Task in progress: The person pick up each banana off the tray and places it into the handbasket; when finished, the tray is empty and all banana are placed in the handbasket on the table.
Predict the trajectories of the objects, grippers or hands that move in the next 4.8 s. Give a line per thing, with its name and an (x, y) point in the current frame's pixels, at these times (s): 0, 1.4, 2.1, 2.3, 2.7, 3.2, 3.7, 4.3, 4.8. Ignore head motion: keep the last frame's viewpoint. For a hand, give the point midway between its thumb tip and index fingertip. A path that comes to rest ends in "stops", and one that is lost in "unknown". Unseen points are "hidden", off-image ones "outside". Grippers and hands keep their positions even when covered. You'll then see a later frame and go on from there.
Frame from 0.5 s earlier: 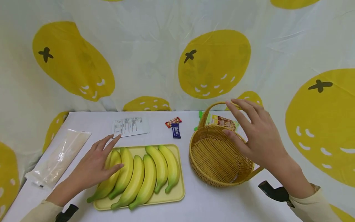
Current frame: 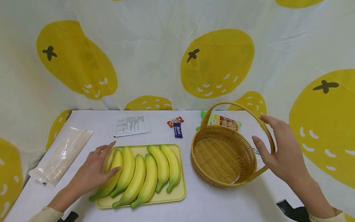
yellow banana: (113, 176) (116, 173) (113, 167) (115, 163) (127, 158) (149, 155) (178, 152) (211, 155) (228, 162)
left hand: (121, 155) (119, 168) (117, 160) (120, 158) (132, 150) (156, 147) (186, 146) (220, 151) (237, 161)
right hand: (262, 127) (275, 151) stops

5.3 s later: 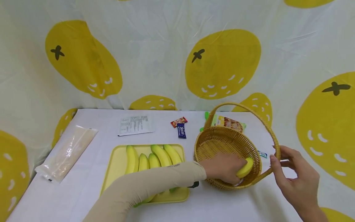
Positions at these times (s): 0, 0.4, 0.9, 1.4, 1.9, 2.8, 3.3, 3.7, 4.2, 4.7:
yellow banana: (132, 165) (132, 165) (132, 165) (132, 165) (132, 165) (133, 168) (132, 168) (131, 167) (128, 166) (142, 159)
left hand: (244, 176) (242, 179) (243, 177) (227, 166) (188, 160) (141, 158) (135, 161) (135, 162) (131, 160) (147, 153)

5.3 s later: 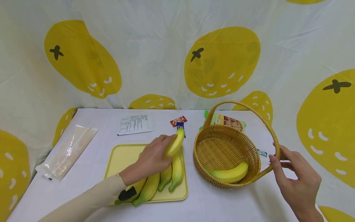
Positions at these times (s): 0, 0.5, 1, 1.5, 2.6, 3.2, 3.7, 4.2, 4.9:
yellow banana: (170, 150) (198, 148) (218, 149) (224, 155) (224, 163) (221, 163) stops
left hand: (177, 146) (205, 146) (224, 148) (233, 156) (235, 162) (222, 154) (199, 148) (168, 157) (147, 167)

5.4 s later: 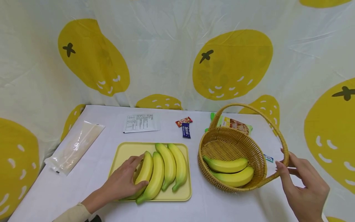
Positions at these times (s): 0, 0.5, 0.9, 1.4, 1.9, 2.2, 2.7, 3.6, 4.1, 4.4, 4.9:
yellow banana: (144, 176) (142, 173) (141, 172) (143, 167) (160, 160) (175, 158) (199, 153) (229, 151) (230, 154) (230, 156) (227, 155)
left hand: (149, 169) (147, 167) (145, 167) (148, 161) (167, 155) (182, 152) (207, 149) (237, 150) (240, 155) (238, 158) (236, 155)

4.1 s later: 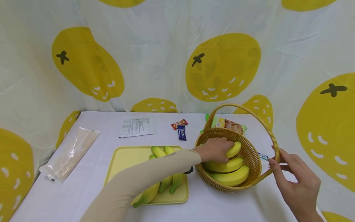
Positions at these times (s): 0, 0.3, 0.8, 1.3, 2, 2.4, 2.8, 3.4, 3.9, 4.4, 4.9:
yellow banana: (150, 192) (150, 192) (150, 192) (150, 192) (150, 192) (150, 192) (150, 192) (155, 178) (147, 174) (142, 169) (141, 164)
left hand: (234, 154) (233, 157) (231, 155) (227, 151) (177, 150) (160, 159) (157, 169) (159, 174) (151, 172) (148, 167) (146, 163)

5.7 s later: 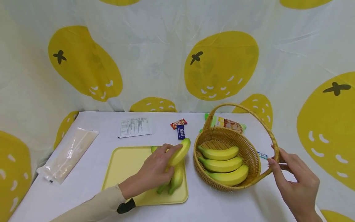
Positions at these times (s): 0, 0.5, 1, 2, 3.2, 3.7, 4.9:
yellow banana: (174, 159) (202, 157) (224, 159) (229, 166) (227, 170) stops
yellow banana: (162, 187) (162, 187) (162, 187) (162, 187) (162, 187) (162, 187) (160, 170)
left hand: (180, 157) (208, 155) (229, 157) (238, 166) (226, 157) (189, 153) (168, 168)

